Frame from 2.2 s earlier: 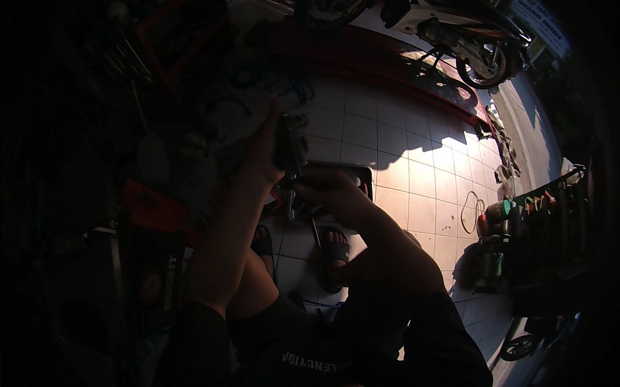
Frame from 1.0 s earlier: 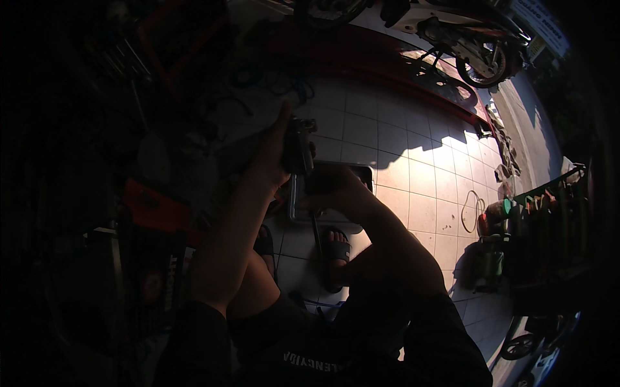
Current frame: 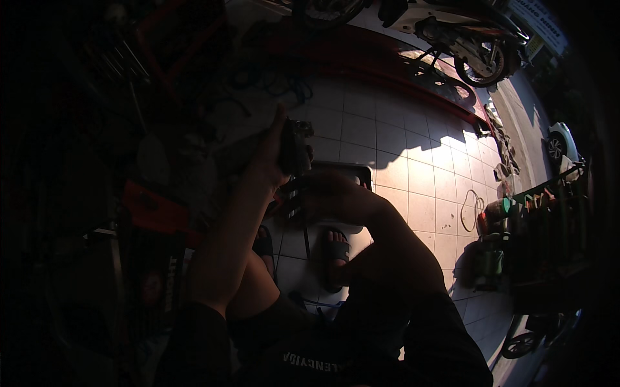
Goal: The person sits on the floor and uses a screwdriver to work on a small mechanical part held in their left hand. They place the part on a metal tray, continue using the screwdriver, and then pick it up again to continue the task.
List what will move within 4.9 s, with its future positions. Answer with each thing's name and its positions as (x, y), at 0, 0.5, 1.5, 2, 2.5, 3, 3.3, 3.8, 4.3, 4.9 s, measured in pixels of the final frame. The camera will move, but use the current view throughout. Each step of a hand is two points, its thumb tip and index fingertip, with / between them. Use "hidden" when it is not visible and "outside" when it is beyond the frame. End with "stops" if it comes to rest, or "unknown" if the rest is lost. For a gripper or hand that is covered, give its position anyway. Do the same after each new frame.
left hand: (278, 104)/(305, 130) (277, 105)/(305, 129) (275, 105)/(304, 130) (275, 104)/(305, 129) (275, 104)/(305, 129) (276, 104)/(304, 129) (275, 104)/(305, 129) (273, 104)/(305, 129) (274, 104)/(305, 127) (267, 106)/(296, 120)
right hand: (305, 205)/(293, 186) (305, 211)/(291, 185) (304, 210)/(291, 188) (304, 202)/(291, 185) (303, 199)/(292, 184) (304, 194)/(294, 183) (306, 203)/(295, 184) (304, 207)/(292, 188) (303, 206)/(290, 192) (304, 215)/(292, 200)

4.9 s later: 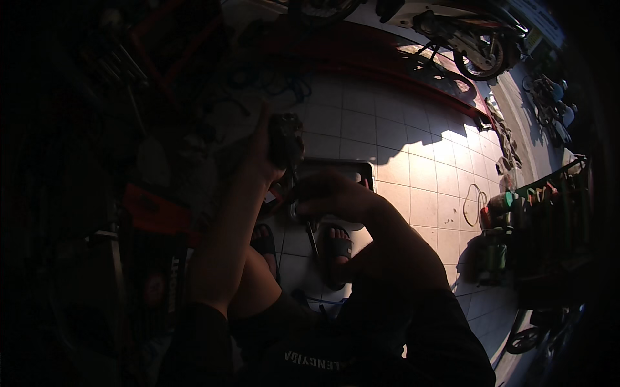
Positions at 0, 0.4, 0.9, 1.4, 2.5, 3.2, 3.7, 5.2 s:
dark cylindrical starter motor: (285, 140) (273, 138) (268, 137) (268, 137) (277, 139) (276, 139) (272, 139) (270, 136)
long thin dark screwdriver: (301, 201) (320, 180) (321, 196) (326, 188) (313, 190) (313, 188) (309, 187) hidden
left hand: (264, 104)/(293, 117) (248, 106)/(272, 112) (239, 100)/(271, 114) (238, 100)/(273, 117) (235, 106)/(290, 111) (235, 105)/(289, 111) (232, 105)/(288, 102) (264, 104)/(268, 105)
right hand: (303, 212)/(291, 197) (317, 192)/(311, 183) (317, 185)/(315, 190) (323, 176)/(317, 180) (316, 195)/(300, 184) (314, 194)/(303, 185) (308, 197)/(304, 187) (284, 189)/(285, 179)

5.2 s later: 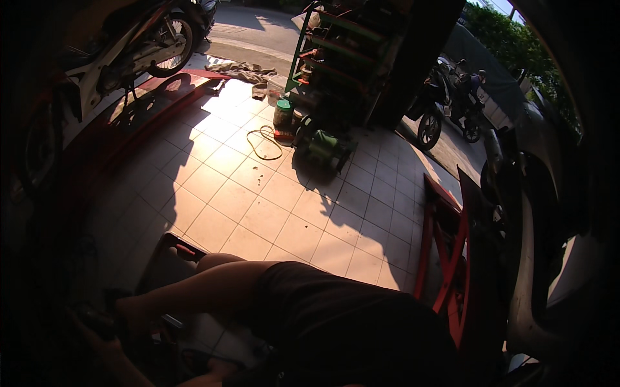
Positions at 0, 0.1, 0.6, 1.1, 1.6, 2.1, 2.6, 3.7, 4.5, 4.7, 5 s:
long thin dark screwdriver: hidden hidden (137, 335) (136, 339) (139, 335) (139, 340) hidden hidden (144, 349) (146, 341) (139, 345)
left hand: (71, 313)/(75, 306) (72, 312)/(76, 304) (69, 312)/(86, 306) (75, 315)/(94, 303) (71, 319)/(93, 306) (71, 316)/(95, 306) (77, 321)/(91, 309) (76, 344)/(93, 330) (70, 319)/(95, 309) stops
right hand: (135, 341)/(130, 334) (135, 340)/(130, 331) (136, 343)/(130, 333) (135, 340)/(132, 336) (132, 341)/(127, 336) (138, 344)/(130, 341) (125, 353)/(127, 349) (124, 354)/(122, 354) (127, 341)/(125, 340) stops

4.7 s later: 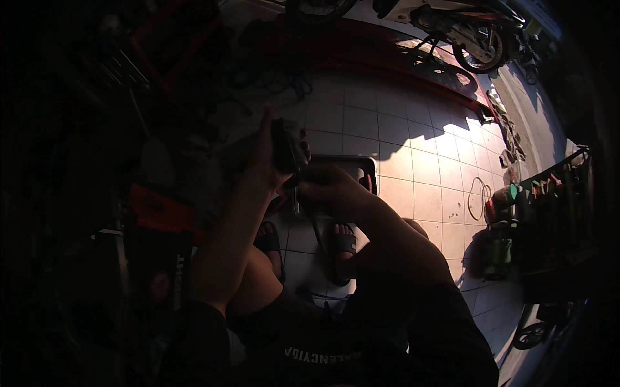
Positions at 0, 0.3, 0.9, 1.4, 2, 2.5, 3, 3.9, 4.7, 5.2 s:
left hand: (264, 105)/(298, 128) (262, 104)/(297, 128) (262, 103)/(297, 129) (261, 104)/(298, 131) (263, 104)/(300, 131) (263, 104)/(297, 127) (262, 103)/(295, 126) (261, 104)/(295, 126) (253, 102)/(286, 118) (258, 100)/(287, 119)
right hand: (299, 188)/(290, 181) (303, 189)/(290, 181) (306, 204)/(288, 184) (302, 206)/(290, 187) (303, 200)/(291, 180) (298, 194)/(287, 182) (301, 194)/(288, 183) (300, 201)/(290, 182) (302, 209)/(287, 186) (301, 207)/(287, 183)

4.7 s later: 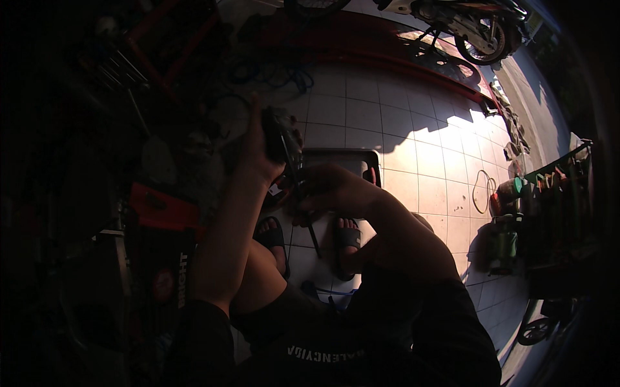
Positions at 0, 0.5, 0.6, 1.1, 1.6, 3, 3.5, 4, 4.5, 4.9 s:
dark cylindrical starter motor: (280, 134) (285, 135) (284, 134) (282, 129) (272, 126) (275, 132) (290, 133) (291, 135) (318, 122) (298, 137)
long thin dark screwdriver: (299, 195) (301, 191) (300, 188) (298, 173) (309, 167) hidden hidden (326, 148) (343, 144) (327, 145)
left hand: (252, 97)/(287, 111) (257, 94)/(288, 112) (257, 93)/(286, 111) (250, 95)/(280, 100) (245, 94)/(265, 97) (246, 100)/(270, 102) (256, 101)/(282, 102) (258, 106)/(289, 103) (256, 104)/(300, 98) (268, 99)/(323, 108)
right hand: (305, 204)/(289, 180) (303, 202)/(289, 177) (301, 204)/(288, 179) (295, 201)/(296, 178) (309, 194)/(313, 174) (302, 146)/(300, 153) (301, 161)/(306, 149) (294, 170)/(308, 161) (325, 149)/(321, 150) (304, 163)/(311, 168)

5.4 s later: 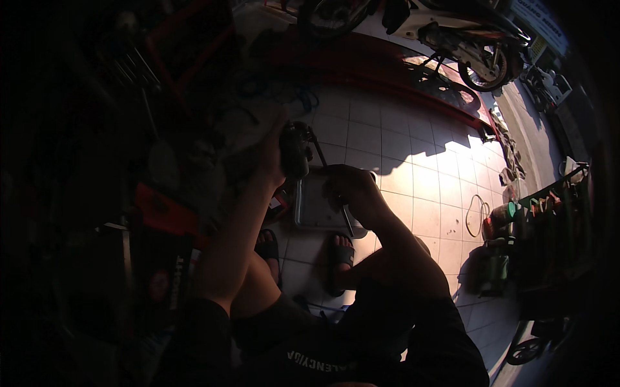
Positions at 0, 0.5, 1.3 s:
dark cylindrical starter motor: (294, 151) (283, 160) (285, 159)
long thin dark screwdriver: (332, 182) (322, 207) (325, 210)
left hand: (277, 112)/(303, 129) (286, 124)/(290, 136) (282, 123)/(294, 138)
right hand: (330, 176)/(322, 172) (323, 206)/(313, 203) (326, 205)/(316, 203)

